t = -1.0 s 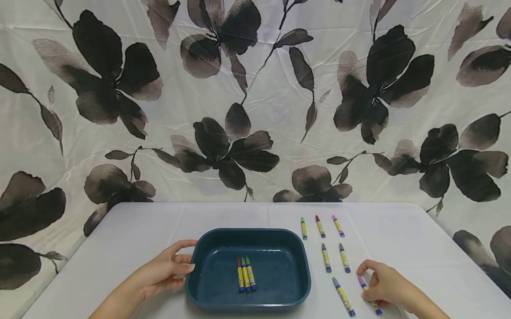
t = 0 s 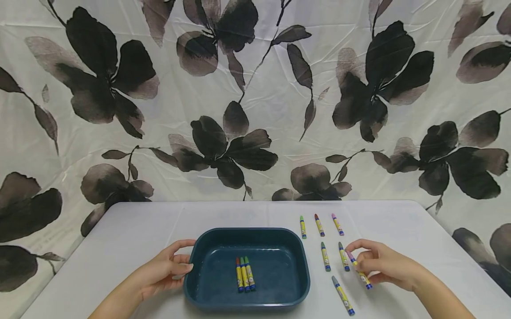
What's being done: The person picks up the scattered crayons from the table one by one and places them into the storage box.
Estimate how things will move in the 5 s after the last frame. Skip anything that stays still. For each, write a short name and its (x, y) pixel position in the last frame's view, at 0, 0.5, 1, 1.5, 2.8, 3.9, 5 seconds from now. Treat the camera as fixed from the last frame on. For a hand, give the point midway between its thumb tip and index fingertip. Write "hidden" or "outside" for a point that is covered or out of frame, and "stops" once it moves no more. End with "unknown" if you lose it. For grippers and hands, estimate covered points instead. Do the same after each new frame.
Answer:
pink-purple crayon: (359, 270) (344, 258) (331, 244) (311, 243) (275, 249) (257, 268) (253, 270)
right hand: (342, 258) (328, 245) (314, 230) (296, 228) (263, 240) (246, 257) (254, 239)

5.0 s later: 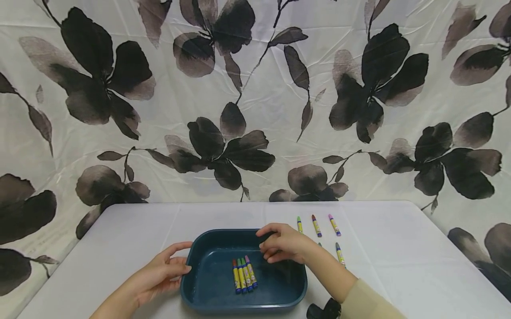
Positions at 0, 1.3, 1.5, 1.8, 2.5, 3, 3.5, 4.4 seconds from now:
right hand: (251, 241) (289, 229) (295, 229) (303, 229) (321, 229) (325, 238) (328, 244) (329, 249)

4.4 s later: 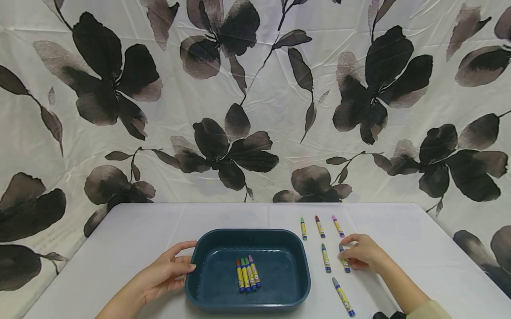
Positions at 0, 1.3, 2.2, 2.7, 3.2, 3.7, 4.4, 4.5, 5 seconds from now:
dark gray crayon: (344, 259) (341, 249) (315, 239) (294, 240) (275, 249) (267, 254) (262, 265) (261, 265) (259, 270)
right hand: (332, 250) (327, 239) (301, 228) (282, 229) (262, 238) (255, 245) (249, 255) stops

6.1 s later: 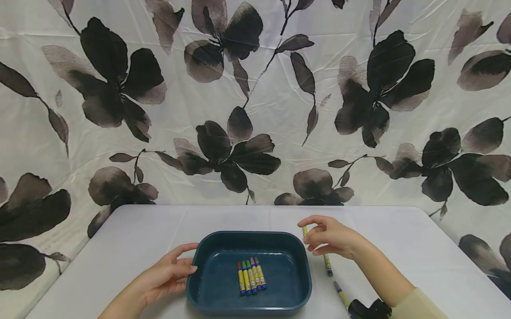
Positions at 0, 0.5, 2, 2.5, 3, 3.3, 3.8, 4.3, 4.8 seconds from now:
blue-gray crayon: (343, 296) (343, 296) (343, 296) (343, 297) (344, 297) (345, 297) (338, 277) (322, 259) (309, 250)
right hand: (295, 232) (312, 242) (334, 289) (329, 291) (329, 292) (331, 291) (325, 267) (310, 249) (297, 240)

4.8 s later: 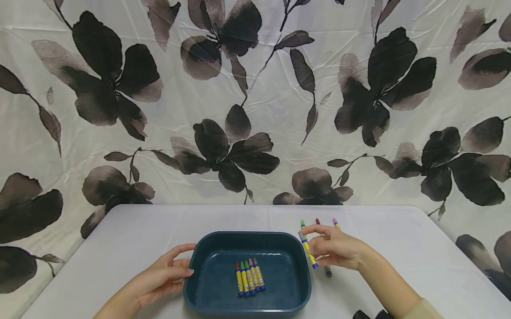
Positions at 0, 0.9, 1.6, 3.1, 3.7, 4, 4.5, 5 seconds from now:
blue-gray crayon: (309, 252) (288, 250) (271, 251) (264, 272) stops
right hand: (296, 240) (275, 239) (260, 242) (254, 254) (275, 234) (285, 233) (303, 234) (315, 245)

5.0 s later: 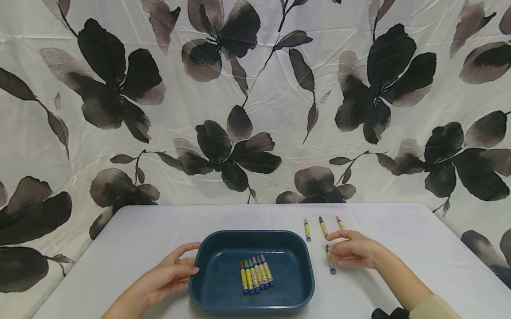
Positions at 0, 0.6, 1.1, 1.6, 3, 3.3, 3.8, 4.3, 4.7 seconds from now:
dark green crayon: (331, 260) (331, 260) (330, 259) (330, 259) (317, 241) (309, 236) (298, 234) (286, 232) (280, 230)
right hand: (318, 243) (320, 251) (317, 252) (317, 252) (305, 231) (298, 228) (287, 226) (275, 225) (268, 222)

